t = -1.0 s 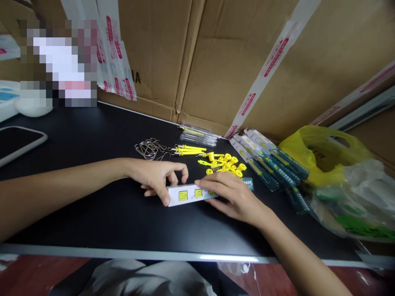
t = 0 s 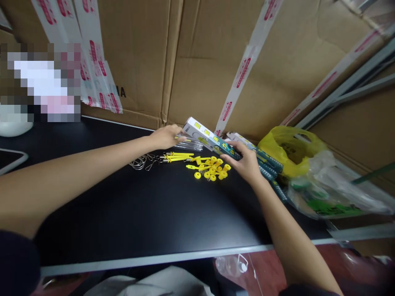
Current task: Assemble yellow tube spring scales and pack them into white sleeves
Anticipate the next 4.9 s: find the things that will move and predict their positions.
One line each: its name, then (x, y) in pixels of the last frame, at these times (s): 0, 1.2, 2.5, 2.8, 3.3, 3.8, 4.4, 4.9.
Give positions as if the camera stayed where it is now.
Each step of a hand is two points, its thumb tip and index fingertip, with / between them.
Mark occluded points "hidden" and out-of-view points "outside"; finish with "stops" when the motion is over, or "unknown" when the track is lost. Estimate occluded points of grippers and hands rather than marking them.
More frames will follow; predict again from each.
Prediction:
white and teal sleeve box: (211, 138) (187, 127) (187, 135) stops
yellow scale rod with spring: hidden hidden hidden hidden (201, 150) (189, 163) (183, 175) (184, 177)
left hand: (185, 137)/(183, 134) (192, 145)/(187, 135) (191, 166)/(190, 161) (194, 165)/(189, 163) (190, 152)/(185, 155) (177, 167)/(172, 171) (179, 175)/(180, 176) (177, 175)/(177, 179)
right hand: (221, 155)/(224, 144) (197, 133)/(198, 127) (198, 162)/(197, 156) (198, 164)/(198, 161) (203, 162)/(206, 162) (204, 161)/(205, 157) (190, 174)/(193, 173) (197, 179)/(194, 174)

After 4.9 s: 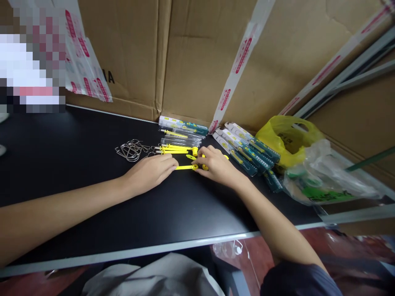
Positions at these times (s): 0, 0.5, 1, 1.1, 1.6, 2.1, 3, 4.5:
yellow round end cap: (195, 167) (191, 167) (192, 167) (192, 167) (189, 168) (187, 169) (184, 174) hidden
left hand: (174, 166)/(175, 170) (174, 167)/(175, 169) (174, 167)/(175, 169) (174, 167)/(175, 168) (175, 169)/(177, 169) (176, 168)/(177, 170) (177, 172)/(179, 174) (178, 177)/(176, 179)
right hand: (195, 170)/(192, 165) (194, 170)/(190, 168) (194, 170)/(192, 167) (194, 170)/(193, 167) (186, 173)/(188, 167) (185, 174)/(188, 167) (183, 171)/(181, 166) (174, 152)/(171, 151)

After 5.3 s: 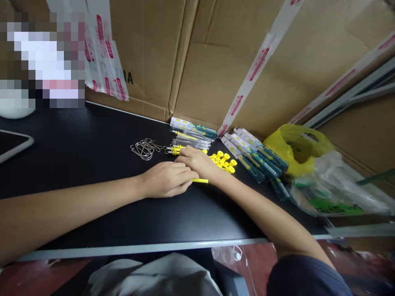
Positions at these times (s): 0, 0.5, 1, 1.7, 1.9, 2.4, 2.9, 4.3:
yellow scale rod with spring: (195, 180) (184, 167) (185, 176) (185, 173) (185, 173) (183, 169) (181, 171) (182, 174)
metal wire hook: hidden (192, 175) (192, 179) (195, 185) (195, 183) (192, 177) stops
left hand: (190, 181)/(196, 178) (189, 169)/(189, 168) (187, 181)/(187, 178) (191, 177)/(188, 176) (191, 177)/(185, 178) (190, 169)/(187, 172) (187, 171)/(185, 175) (185, 174)/(185, 180)
right hand: (176, 167)/(177, 166) (201, 178)/(201, 179) (202, 180)/(199, 179) (196, 180)/(194, 183) (191, 182)/(194, 180) (193, 171)/(200, 170) (196, 172)/(202, 171) (194, 175)/(197, 177)

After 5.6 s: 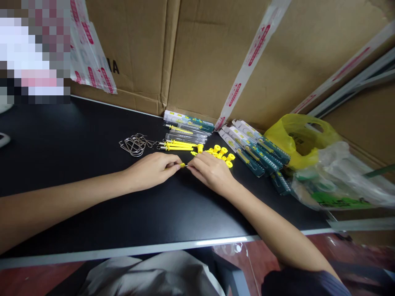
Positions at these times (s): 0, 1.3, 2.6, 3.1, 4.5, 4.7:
left hand: (180, 166)/(181, 170) (181, 169)/(177, 174) (178, 170)/(172, 175) (178, 170)/(176, 172) (182, 171)/(176, 177) (180, 171)/(174, 177)

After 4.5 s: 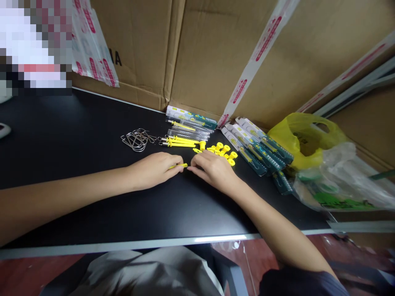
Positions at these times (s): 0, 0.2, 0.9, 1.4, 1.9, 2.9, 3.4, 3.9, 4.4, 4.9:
left hand: (184, 168)/(178, 174) (182, 167)/(176, 173) (181, 168)/(174, 174) (182, 167)/(178, 172) (181, 169)/(174, 175) (178, 167)/(175, 171) (180, 166)/(179, 167) (181, 166)/(178, 169) (179, 167)/(176, 170) (181, 165)/(183, 165)

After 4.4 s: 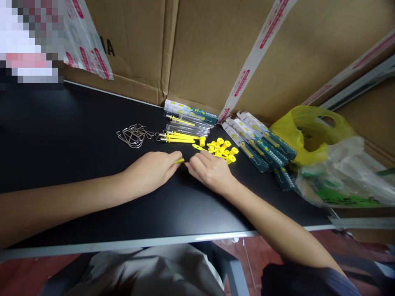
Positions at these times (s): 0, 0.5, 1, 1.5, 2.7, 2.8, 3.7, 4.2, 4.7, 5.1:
yellow scale rod with spring: (178, 162) (178, 161) (177, 158) (181, 157) (184, 160) (185, 160) (181, 144) (179, 141) (179, 145) (171, 145)
yellow round end cap: hidden hidden hidden hidden hidden hidden (169, 139) (183, 146) (182, 160) (169, 162)
metal wire hook: (187, 161) (187, 161) (188, 158) (187, 159) (186, 169) (186, 169) hidden hidden hidden (174, 172)
left hand: (178, 164)/(175, 167) (180, 162)/(182, 162) (183, 157)/(179, 159) (184, 157)/(178, 162) (188, 162)/(184, 164) (188, 163)/(185, 163) (164, 122)/(165, 121) (179, 136)/(179, 135) (183, 138)/(182, 136) (178, 135)/(175, 125)
right hand: (187, 162)/(195, 167) (189, 160)/(194, 166) (190, 158)/(196, 167) (188, 159)/(196, 169) (189, 163)/(193, 159) (189, 163)/(190, 158) (192, 153)/(203, 153) (185, 158)/(193, 161) (180, 170)/(186, 168) (181, 171)/(181, 171)

